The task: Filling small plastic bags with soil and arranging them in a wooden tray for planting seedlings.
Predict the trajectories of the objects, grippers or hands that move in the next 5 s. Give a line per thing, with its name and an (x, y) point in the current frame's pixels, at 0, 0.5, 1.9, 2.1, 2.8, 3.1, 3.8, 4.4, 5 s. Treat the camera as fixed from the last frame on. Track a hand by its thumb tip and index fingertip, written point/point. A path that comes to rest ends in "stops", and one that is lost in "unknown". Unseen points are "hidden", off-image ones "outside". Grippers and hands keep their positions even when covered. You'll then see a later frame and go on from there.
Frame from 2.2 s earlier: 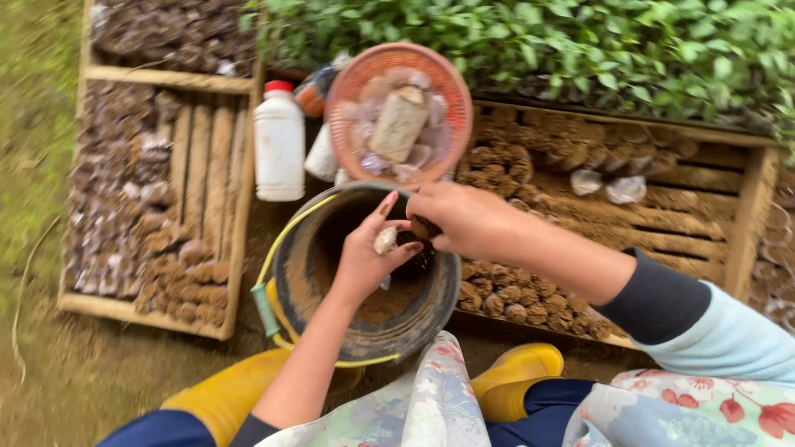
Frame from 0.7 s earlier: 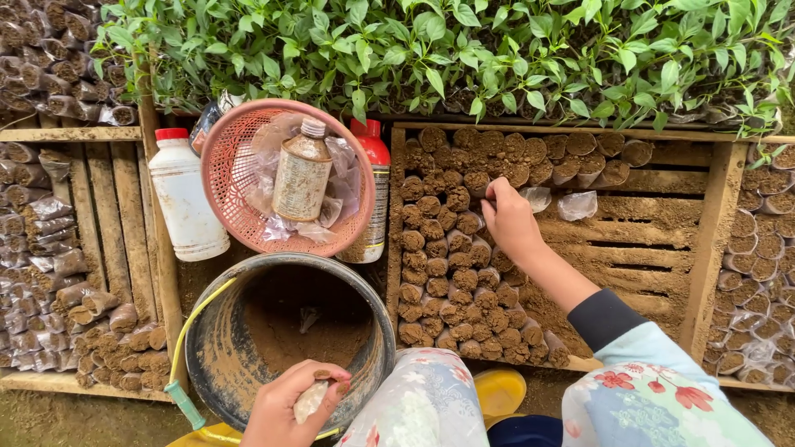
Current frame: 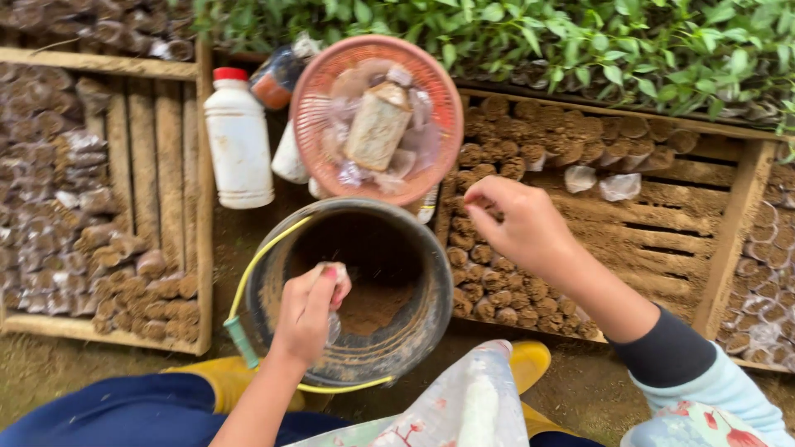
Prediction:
small clear plastic seedling bag: hidden hidden (354, 277) (329, 256) (336, 274) (337, 274) (339, 278) (334, 274) (345, 274)
bunch of empty plastic bags: (335, 278) hidden (317, 302) (294, 295) (306, 291) (311, 292) (320, 294) stops
left hand: (332, 265)/(333, 306) (288, 290)/(303, 298) (324, 303)/(323, 307) (303, 292)/(302, 297) (309, 287)/(321, 284) (311, 291)/(327, 277) (319, 300)/(329, 275) (323, 303)/(330, 273) (330, 301)/(335, 272)
right hand: (472, 211)/(467, 202) (363, 270)/(361, 271) (359, 278)/(365, 271) (349, 260)/(352, 247) (378, 307)/(373, 293) (375, 292)/(363, 269) (333, 301)/(323, 278) (335, 307)/(325, 280) (340, 278)/(345, 267)

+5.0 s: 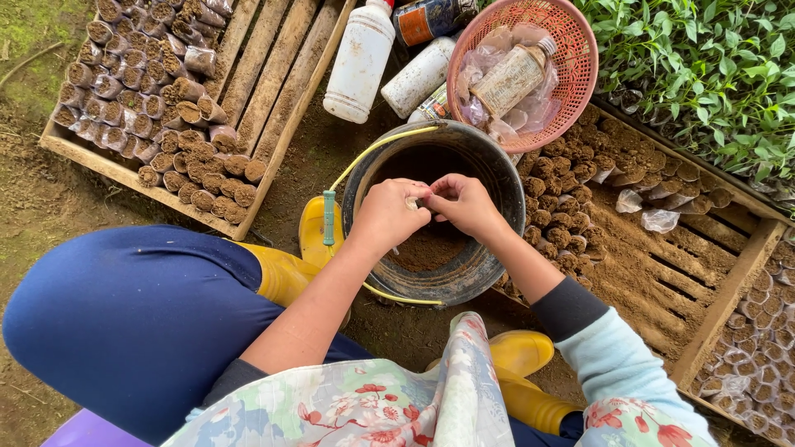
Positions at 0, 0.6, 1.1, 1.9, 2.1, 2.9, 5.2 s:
small clear plastic seedling bag: (426, 201) (433, 202) (430, 190) (425, 170) (427, 173) (454, 185) (438, 187)
bunch of empty plastic bags: (411, 204) (411, 197) (394, 184) (391, 180) (389, 180) (421, 195) (421, 196)
left hand: (421, 211)/(429, 191) (421, 197)/(427, 191) (416, 190)/(426, 177) (412, 174)/(417, 158) (415, 171)/(421, 158) (433, 209)/(445, 173) (445, 203)/(456, 175)
right hand: (426, 200)/(429, 195) (436, 200)/(438, 195) (435, 202)/(446, 197) (406, 223)/(403, 206) (446, 196)/(437, 180) (455, 193)/(451, 161) unknown

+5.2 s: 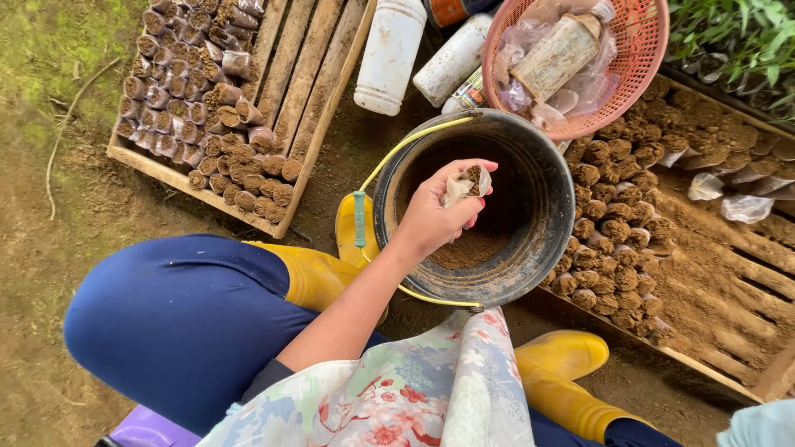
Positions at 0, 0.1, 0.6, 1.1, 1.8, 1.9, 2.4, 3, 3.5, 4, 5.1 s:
small clear plastic seedling bag: (473, 181) (473, 180) (464, 185) (480, 183) (467, 184) (470, 187) (469, 188) (461, 183) (452, 181) (460, 180) (466, 192)
bunch of empty plastic bags: (455, 192) (454, 188) (448, 212) (459, 204) (447, 196) (447, 197) (447, 200) (441, 197) (431, 193) (438, 195) (447, 200)
left hand: (482, 199)/(493, 167) (475, 192)/(494, 170) (454, 182)/(488, 166) (478, 218)/(495, 161) (477, 197)/(482, 168) (475, 200)/(482, 168) (470, 205)/(486, 172) (469, 193)/(476, 165) (454, 188)/(462, 164) (472, 195)/(470, 165) (474, 208)/(478, 182)

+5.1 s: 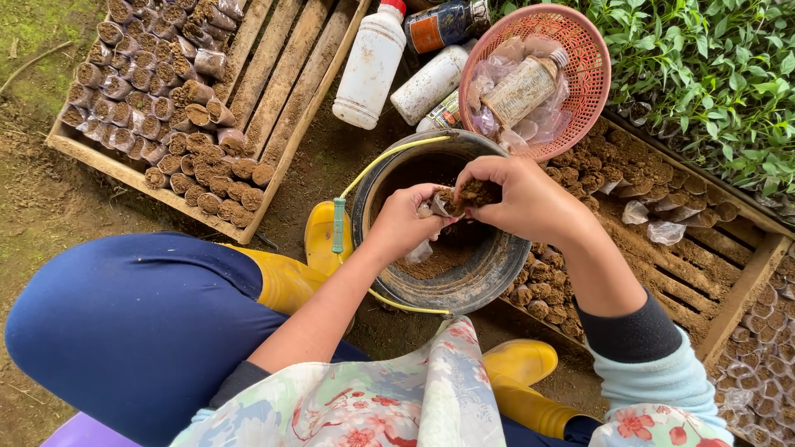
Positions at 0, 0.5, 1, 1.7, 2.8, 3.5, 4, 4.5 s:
right hand: (466, 209)/(451, 196) (465, 191)/(456, 179) (462, 192)/(451, 181) (469, 213)/(458, 208) (463, 203)/(465, 198) (467, 210)/(459, 200) (472, 210)/(457, 189) (466, 203)/(467, 174)

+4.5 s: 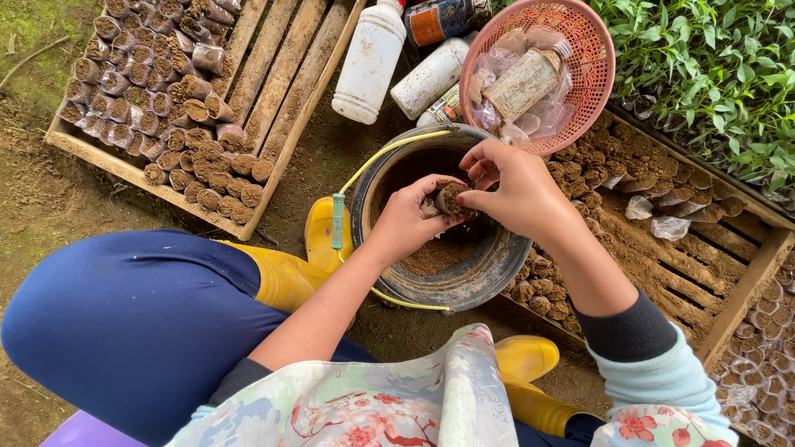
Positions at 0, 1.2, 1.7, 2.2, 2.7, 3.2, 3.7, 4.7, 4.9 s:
small clear plastic seedling bag: (452, 200) (443, 192) (443, 195) (445, 196) (442, 197) (445, 198) (440, 197) (539, 212) (650, 183)
bunch of empty plastic bags: (429, 207) (423, 201) (423, 203) (424, 205) (424, 205) (426, 205) (423, 205) (437, 224) (445, 223)
left hand: (462, 209)/(464, 185) (453, 202)/(449, 170) (452, 206)/(450, 175) (452, 211)/(452, 182) (452, 212)/(451, 182) (460, 211)/(455, 182) (447, 211)/(443, 184) (450, 229)/(464, 196) (460, 227)/(475, 211)
right hand: (465, 198)/(466, 169) (451, 204)/(445, 193) (457, 245)/(446, 239) (469, 197)/(451, 183) (462, 202)/(447, 192) (449, 185)/(453, 148) (487, 210)/(433, 159) (544, 230)/(523, 211) (643, 202)/(629, 184)

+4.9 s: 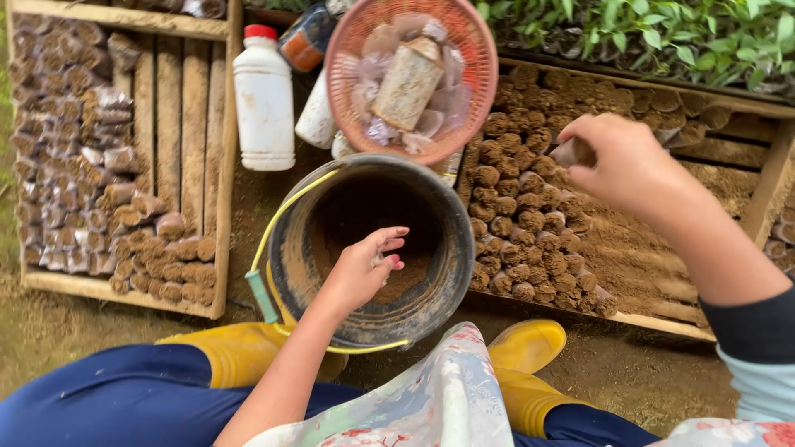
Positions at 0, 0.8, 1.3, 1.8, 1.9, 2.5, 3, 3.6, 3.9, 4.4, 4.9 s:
small clear plastic seedling bag: (570, 154) (561, 155) stops
bunch of empty plastic bags: (376, 258) (398, 250) (398, 255) (366, 260) (358, 261) hidden hidden hidden hidden (334, 263) (329, 261)
small clear plastic seedling bag: hidden hidden hidden hidden hidden hidden (348, 254) (328, 250) (325, 250) (338, 250) (340, 252)
left hand: (392, 258)/(406, 233) (415, 246)/(426, 227) (414, 251)/(425, 233) (386, 249)/(394, 246) (376, 247)/(384, 254) (323, 256)/(341, 276) (336, 265)/(333, 254) (318, 256)/(326, 252) (321, 262)/(326, 249) (331, 262)/(335, 247) (338, 262)/(334, 242)
right hand: (572, 174)/(556, 156) (564, 173)/(575, 142) (560, 171)/(565, 151) (555, 185)/(551, 186) (516, 204)/(516, 208) (382, 228)/(391, 218) (354, 244)/(365, 246) (367, 256)/(363, 240) (387, 277)/(380, 264) (347, 266)/(337, 246) (339, 268)/(326, 254)

